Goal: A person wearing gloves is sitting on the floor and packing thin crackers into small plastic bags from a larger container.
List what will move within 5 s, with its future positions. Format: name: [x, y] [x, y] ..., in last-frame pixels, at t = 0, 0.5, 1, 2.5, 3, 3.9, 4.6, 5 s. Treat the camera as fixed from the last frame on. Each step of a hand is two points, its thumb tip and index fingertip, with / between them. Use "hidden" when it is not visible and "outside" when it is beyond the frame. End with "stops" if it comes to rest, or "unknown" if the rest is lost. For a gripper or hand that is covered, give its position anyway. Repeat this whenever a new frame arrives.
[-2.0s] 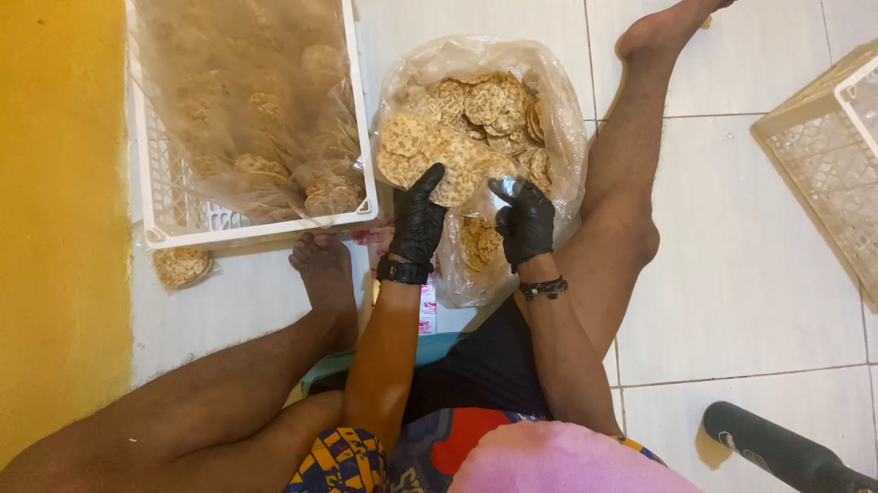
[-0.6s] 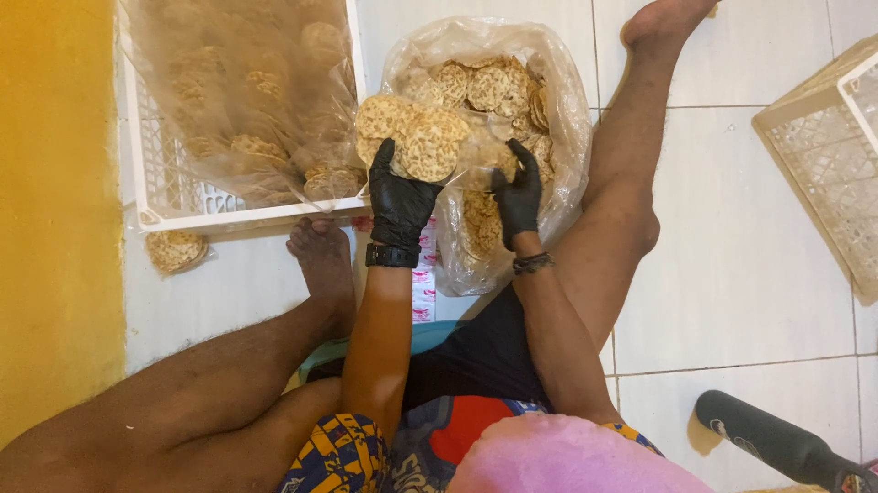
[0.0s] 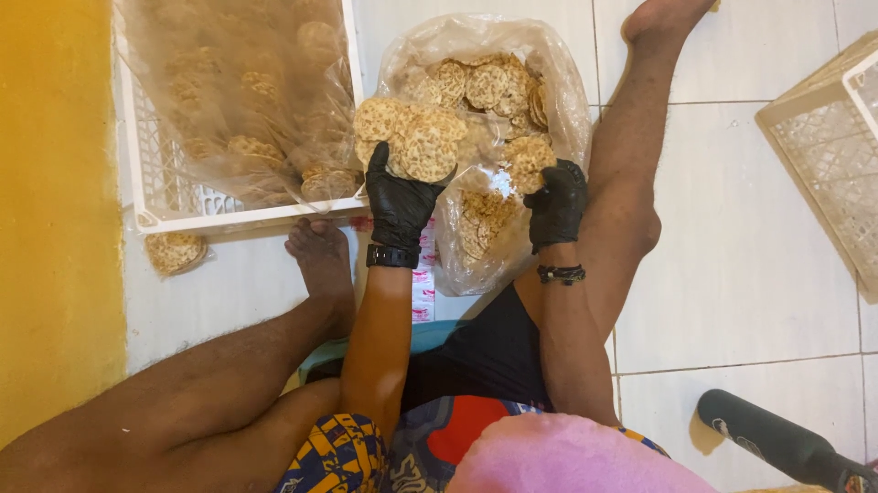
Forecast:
small clear bag of crackers: [416, 141] [424, 140] [430, 139] [442, 134] [409, 138] [432, 125] [433, 121] [426, 124]
round thin cracker: [528, 160] [466, 159] [455, 154] hidden hidden hidden hidden hidden
left hand: [379, 136]/[407, 126] [422, 156]/[425, 149] [439, 152]/[435, 140] [445, 149]/[452, 158] [387, 137]/[403, 129] [412, 131]/[425, 127] [405, 124]/[428, 126] [406, 122]/[421, 122]
right hand: [551, 168]/[556, 169] [490, 177]/[500, 169] [489, 197]/[479, 170] [458, 206]/[450, 166] [516, 185]/[502, 163] [456, 191]/[482, 169] [492, 148]/[503, 127] [463, 127]/[476, 93]

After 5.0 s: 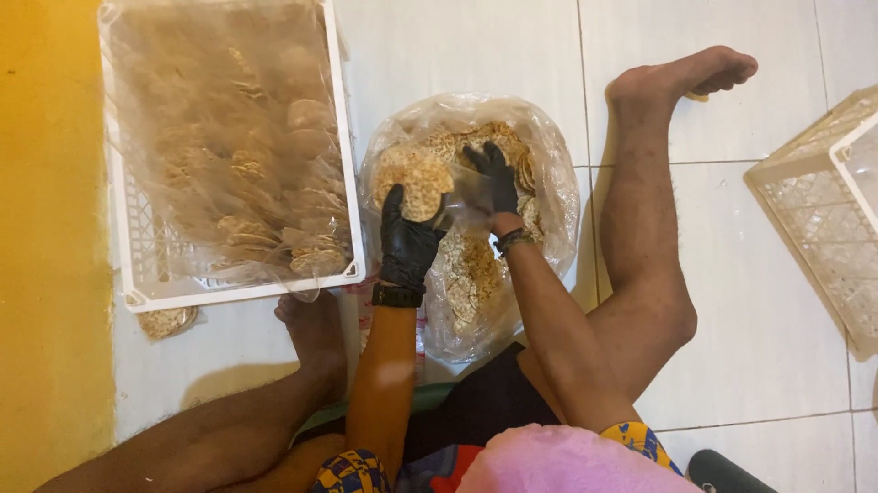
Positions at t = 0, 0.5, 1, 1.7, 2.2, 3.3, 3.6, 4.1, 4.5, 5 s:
small clear bag of crackers: [416, 182] [438, 190] [391, 171] [177, 254] [62, 242] [143, 256] [132, 267] [154, 263] [186, 257] [211, 266]
left hand: [396, 182]/[411, 179] [417, 190]/[414, 180] [253, 216]/[236, 178] [70, 291]/[58, 277] outside [44, 273]/[8, 265] [47, 276]/[9, 266] [65, 266]/[45, 256] [106, 244]/[93, 236] [90, 250]/[49, 248]
right hand: [453, 177]/[466, 143] [453, 207]/[494, 142] [380, 195]/[388, 164] [165, 290]/[140, 246] [13, 241]/outside [151, 266]/[144, 255] [138, 318]/[129, 300] [141, 259]/[86, 235] [174, 235]/[163, 228] [209, 233]/[186, 214]

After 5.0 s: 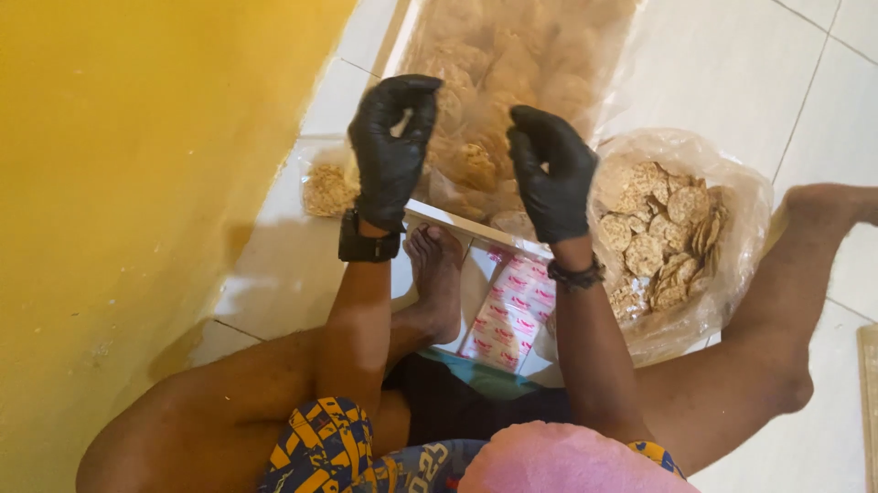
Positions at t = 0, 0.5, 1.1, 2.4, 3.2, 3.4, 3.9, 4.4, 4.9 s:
pink-printed pack of plastic bags: [513, 310] [513, 310] [505, 312] [589, 290] [569, 294] [564, 295] [581, 300] [549, 293] [535, 304]
empty small clear plastic bag: hidden hidden hidden hidden hidden [602, 277] [637, 281] [659, 270] [737, 279]
left hand: [433, 105]/[430, 87] [643, 269]/[647, 256] [575, 260]/[582, 243] [591, 266]/[595, 250] [571, 273]/[583, 243] [566, 277]/[582, 246] [570, 279]/[577, 248] [557, 268]/[571, 235] [553, 276]/[561, 242]
right hand: [512, 137]/[515, 113] [674, 258]/[674, 248] [527, 278]/[546, 255] [647, 279]/[655, 265] [622, 283]/[622, 270] [607, 291]/[615, 273] [650, 276]/[658, 276] [671, 276]/[700, 263] [737, 287]/[733, 292]

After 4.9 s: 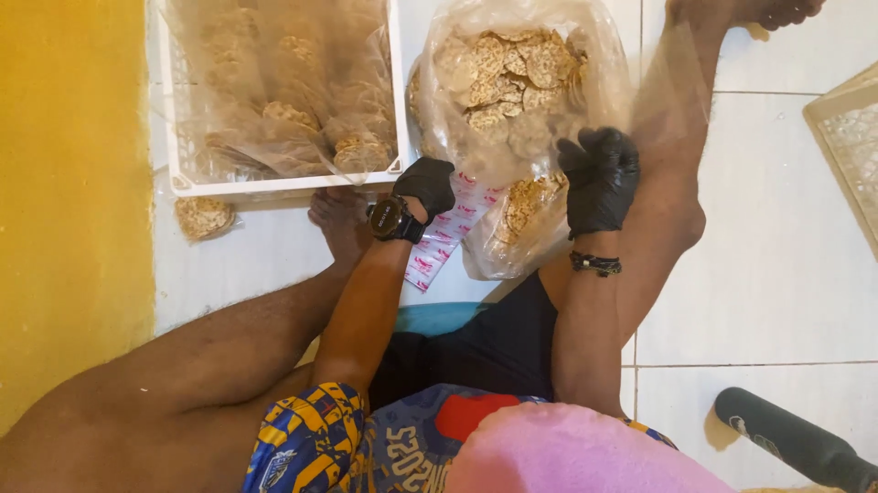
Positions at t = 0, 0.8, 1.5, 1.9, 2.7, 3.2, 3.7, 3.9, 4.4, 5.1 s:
pink-printed pack of plastic bags: [447, 230] [445, 228] [445, 228] [445, 228] [448, 232] [446, 259] [409, 376] stops
empty small clear plastic bag: [604, 123] [582, 110] [518, 121] [619, 131] [606, 139] [563, 146] [561, 150] [541, 162] [496, 181] [491, 167]
left hand: [461, 195]/[459, 157] [450, 119]/[479, 71] [501, 138]/[504, 96] [479, 150]/[471, 151] [461, 177]/[457, 172] [451, 165]/[446, 151] [551, 143]/[532, 143] [540, 163]/[538, 159] [504, 170]/[495, 171] [465, 161]/[482, 169]
right hand: [606, 131]/[606, 138] [574, 140]/[571, 131] [540, 144]/[528, 131] [616, 141]/[592, 128] [597, 134]/[592, 126] [567, 149]/[583, 129] [570, 155]/[568, 152] [568, 166]/[558, 162] [523, 187]/[526, 195] [554, 206]/[558, 191]

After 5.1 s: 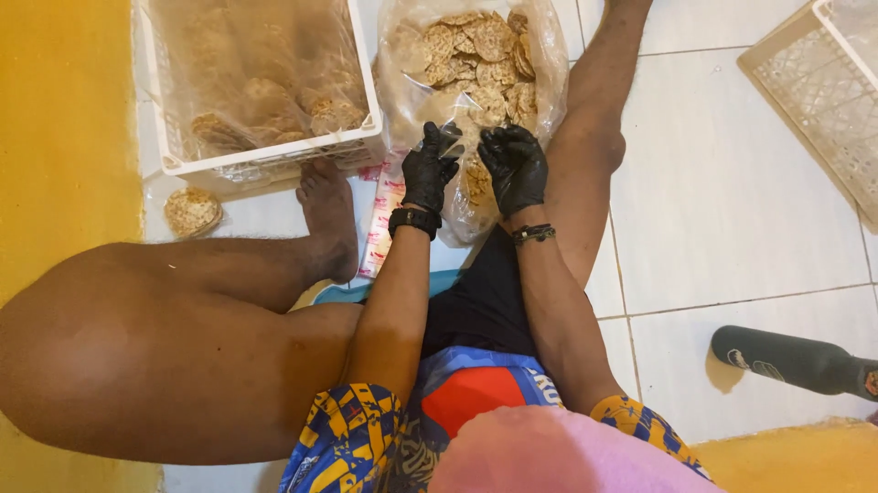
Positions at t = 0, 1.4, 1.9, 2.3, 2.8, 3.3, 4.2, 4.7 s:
empty small clear plastic bag: [453, 120] [467, 127] [473, 123] [473, 122] [475, 131] [427, 126] [485, 123] [468, 136]
left hand: [430, 117]/[447, 130] [486, 165]/[473, 132] [497, 166]/[504, 163] [471, 134]/[473, 133] [479, 126]/[472, 118] [362, 73]/[388, 71] [500, 143]/[492, 108] [449, 135]/[443, 122]
right hand: [511, 143]/[511, 129] [548, 138]/[523, 128] [530, 119]/[487, 96] [511, 113]/[467, 92] [524, 105]/[477, 96] [497, 139]/[483, 128] [501, 133]/[506, 125] [484, 145]/[498, 141]

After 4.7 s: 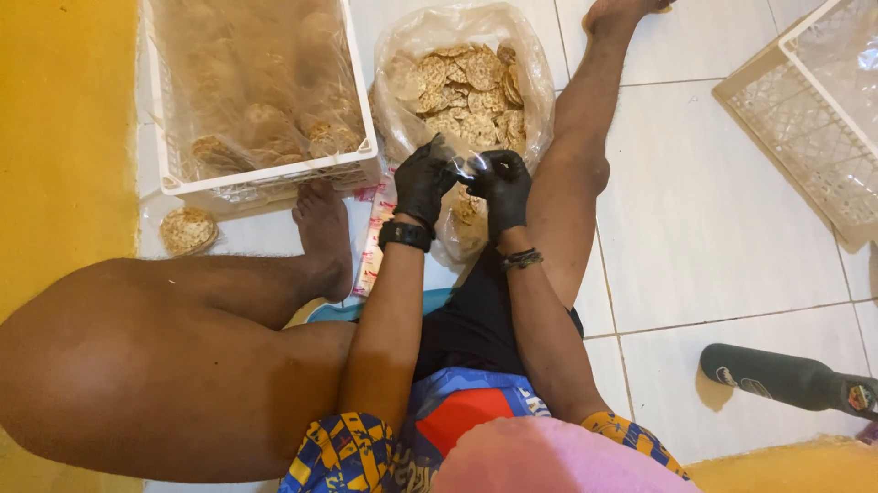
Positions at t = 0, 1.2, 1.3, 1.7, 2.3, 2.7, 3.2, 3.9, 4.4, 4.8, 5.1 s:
empty small clear plastic bag: [462, 153] [471, 159] [471, 159] [479, 126] [477, 110] [479, 97] [466, 104] [471, 101] [469, 97] [471, 97] [470, 126]
left hand: [444, 152]/[438, 140] [442, 131]/[437, 155] [444, 141]/[439, 149] [463, 154]/[467, 96] [459, 141]/[456, 146] [459, 121]/[452, 135] [435, 130]/[444, 131] [449, 124]/[448, 141] [437, 129]/[451, 108] [459, 129]/[458, 110] [456, 131]/[441, 114]
right hand: [478, 162]/[491, 159] [509, 145]/[497, 157] [511, 144]/[496, 154] [482, 170]/[499, 119] [498, 133]/[511, 122] [508, 138]/[509, 133] [501, 131]/[507, 129] [496, 131]/[511, 129] [500, 131]/[497, 119] [497, 130]/[502, 125] [494, 134]/[505, 123]

